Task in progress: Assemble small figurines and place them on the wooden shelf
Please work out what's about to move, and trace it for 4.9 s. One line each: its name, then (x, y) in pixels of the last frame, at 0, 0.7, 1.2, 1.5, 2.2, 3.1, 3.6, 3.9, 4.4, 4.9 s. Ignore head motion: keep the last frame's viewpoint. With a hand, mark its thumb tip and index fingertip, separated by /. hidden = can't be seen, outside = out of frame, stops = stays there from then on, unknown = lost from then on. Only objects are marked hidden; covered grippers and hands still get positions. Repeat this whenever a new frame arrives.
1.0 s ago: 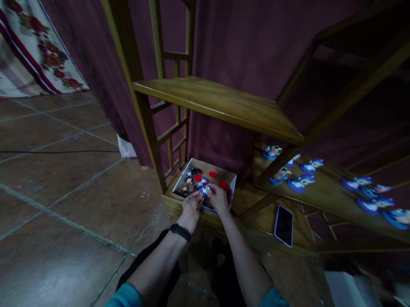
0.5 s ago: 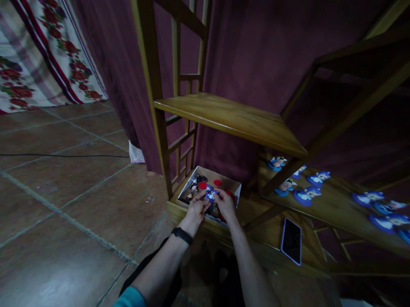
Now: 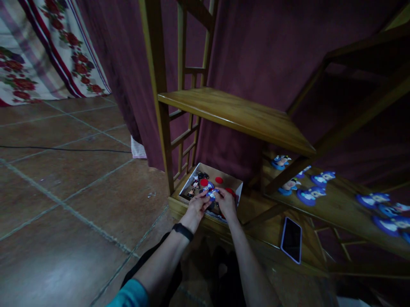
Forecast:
small white duck figurine with purple base: (211, 194) (210, 189) (212, 190) (212, 191) (212, 192) (220, 243) (221, 252) stops
left hand: (209, 198)/(208, 191) (208, 195)/(206, 188) (209, 195)/(208, 192) (210, 196)/(208, 193) (210, 194)/(209, 192) (221, 258)/(219, 243) (227, 269)/(224, 253) (227, 271)/(224, 254) (230, 275)/(227, 259) (227, 269)/(224, 255)
right hand: (215, 193)/(214, 188) (215, 193)/(214, 190) (215, 193)/(215, 192) (215, 193)/(215, 193) (216, 193)/(215, 192) (227, 253)/(226, 244) (226, 257)/(226, 247) (226, 254)/(224, 243) stops

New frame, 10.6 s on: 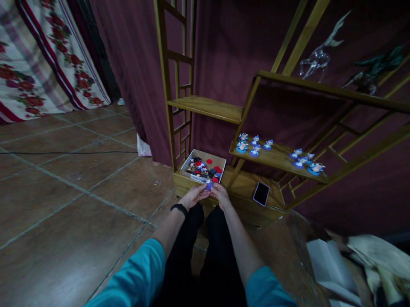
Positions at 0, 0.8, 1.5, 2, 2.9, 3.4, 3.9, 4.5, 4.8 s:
left hand: (207, 185)/(209, 188) (209, 192)/(208, 186) (208, 189)/(208, 185) (209, 190)/(209, 186) (208, 187)/(207, 186) (207, 186)/(206, 187) (207, 187)/(206, 188) (211, 191)/(209, 187) (211, 193)/(209, 187)

